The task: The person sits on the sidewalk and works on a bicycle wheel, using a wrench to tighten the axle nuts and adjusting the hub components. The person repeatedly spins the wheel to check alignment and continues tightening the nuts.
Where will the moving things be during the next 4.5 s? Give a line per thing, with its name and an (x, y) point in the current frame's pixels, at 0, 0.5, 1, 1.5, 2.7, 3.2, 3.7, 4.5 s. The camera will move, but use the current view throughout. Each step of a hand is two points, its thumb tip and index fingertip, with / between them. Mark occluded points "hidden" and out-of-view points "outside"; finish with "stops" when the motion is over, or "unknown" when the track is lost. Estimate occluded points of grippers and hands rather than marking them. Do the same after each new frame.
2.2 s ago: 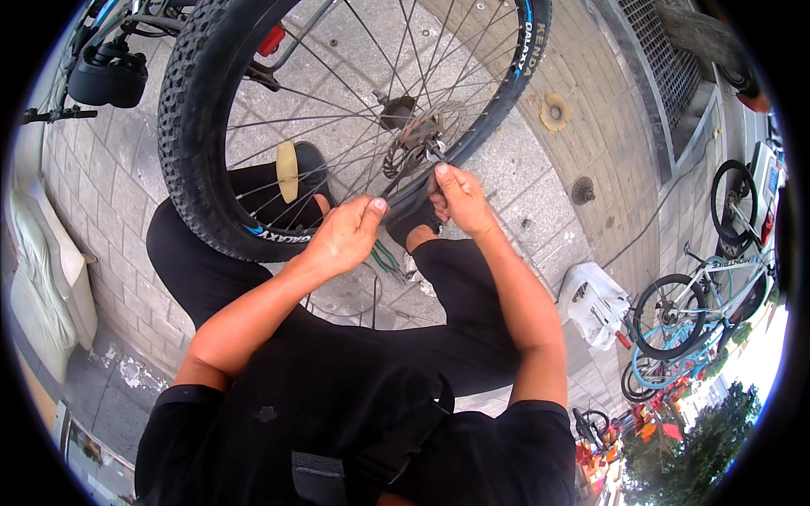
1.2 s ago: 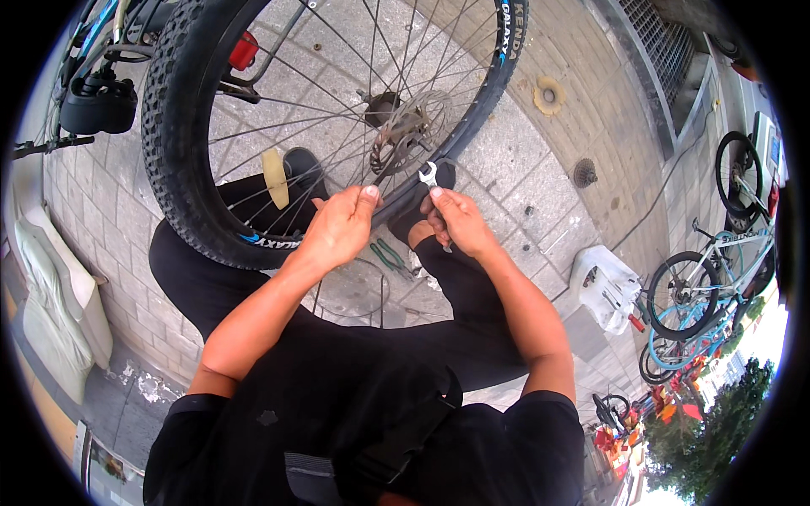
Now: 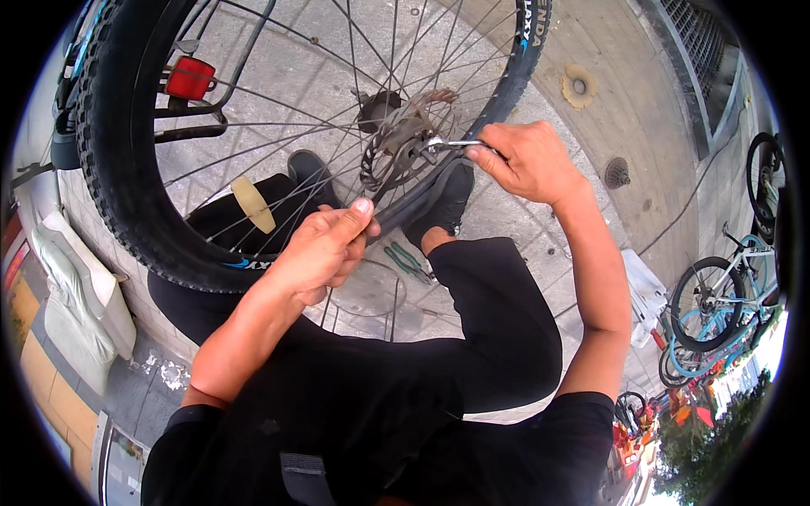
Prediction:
bicycle wheel with knobby black tire: (335, 114) (335, 114) (335, 114) (335, 114) (335, 114) (335, 114) (335, 114) (368, 126)
silver open-end wrench: (466, 144) (459, 141) (453, 137) (450, 143) (444, 148) (447, 154) (486, 158) (574, 174)
dark flat cone wrench: (382, 190) (384, 190) (382, 185) (381, 183) (379, 181) (384, 185) (354, 193) (565, 177)
left hand: (368, 200)/(371, 236) (370, 200)/(372, 237) (369, 195)/(369, 233) (365, 191)/(366, 231) (367, 184)/(365, 228) (367, 183)/(365, 226) (340, 209)/(352, 233) (147, 148)/(109, 79)
right hand: (474, 154)/(501, 153) (465, 150)/(490, 147) (459, 149)/(483, 145) (450, 157)/(475, 157) (444, 155)/(463, 163) (440, 156)/(456, 166) (469, 176)/(478, 185) (567, 199)/(573, 188)

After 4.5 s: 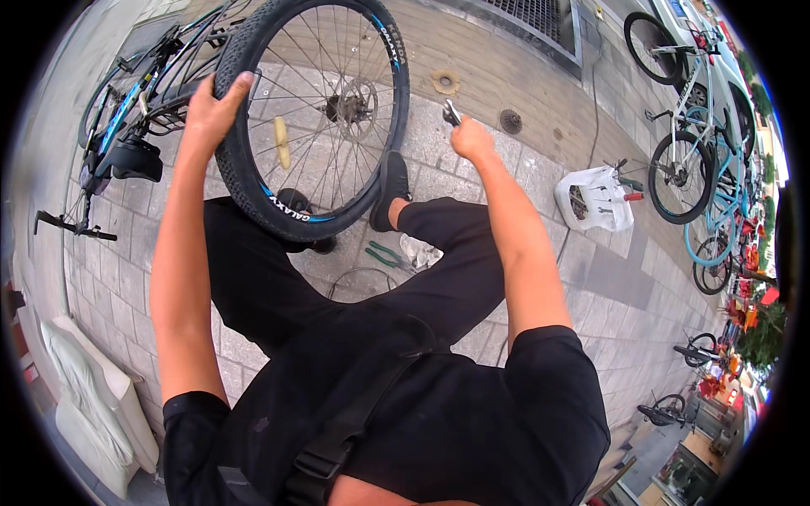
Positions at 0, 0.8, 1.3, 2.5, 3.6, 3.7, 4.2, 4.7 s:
bicycle wheel with knobby black tire: (316, 114) (339, 104) (335, 109) (351, 113) stops
silver open-end wrench: (453, 115) (468, 240) (471, 292) hidden hidden hidden hidden hidden
dark flat cone wrench: (449, 120) (452, 258) (450, 314) hidden hidden hidden hidden hidden
left hand: (245, 74)/(210, 74) (283, 62)/(247, 50) (308, 68)/(265, 53) (357, 77)/(324, 46) (357, 79)/(319, 48) (355, 79)/(316, 50) (355, 80)/(316, 47) (358, 85)/(323, 56)
right hand: (458, 130)/(462, 126) (502, 236)/(502, 237) (465, 290)/(467, 296) (414, 128)/(412, 140) stops

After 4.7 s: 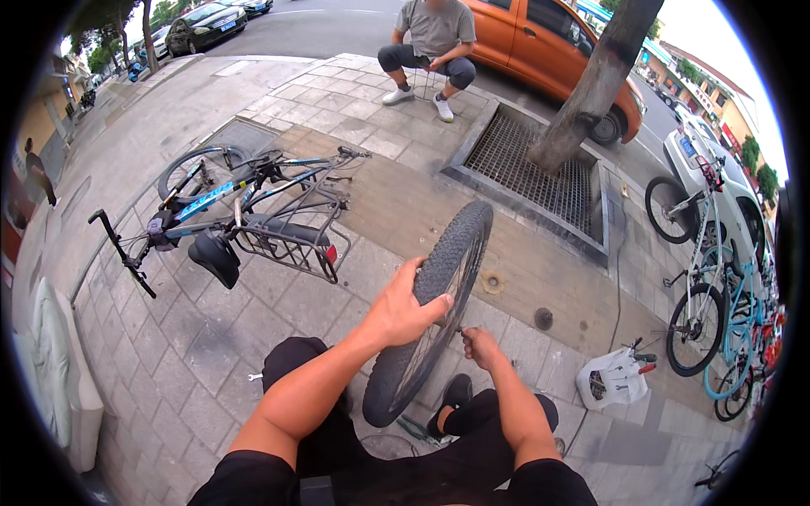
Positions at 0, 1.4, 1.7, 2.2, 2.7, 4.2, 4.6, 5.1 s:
bicycle wheel with knobby black tire: (429, 314) (456, 343) (440, 321) (431, 307) (419, 301) (462, 325) (429, 341) (397, 383)
silver open-end wrench: hidden (512, 483) (512, 483) (512, 483) (510, 477) hidden hidden (442, 359)
large adjustable wrench: hidden (496, 416) (496, 416) (496, 416) (496, 416) (491, 406) (543, 373) (433, 354)
left hand: (448, 300)/(420, 264) (451, 251)/(432, 210) (425, 210)/(416, 186) (415, 186)/(402, 164) (397, 172)/(387, 159) (426, 273)/(415, 244) (421, 304)/(419, 276) (382, 317)/(398, 290)
right hand: (465, 328)/(465, 336) (512, 476)/(503, 478) (468, 473)/(465, 475) (475, 454)/(474, 459) (481, 482)/(483, 484) (469, 409)/(476, 415) (532, 373)/(542, 375) (433, 331)/(450, 303)

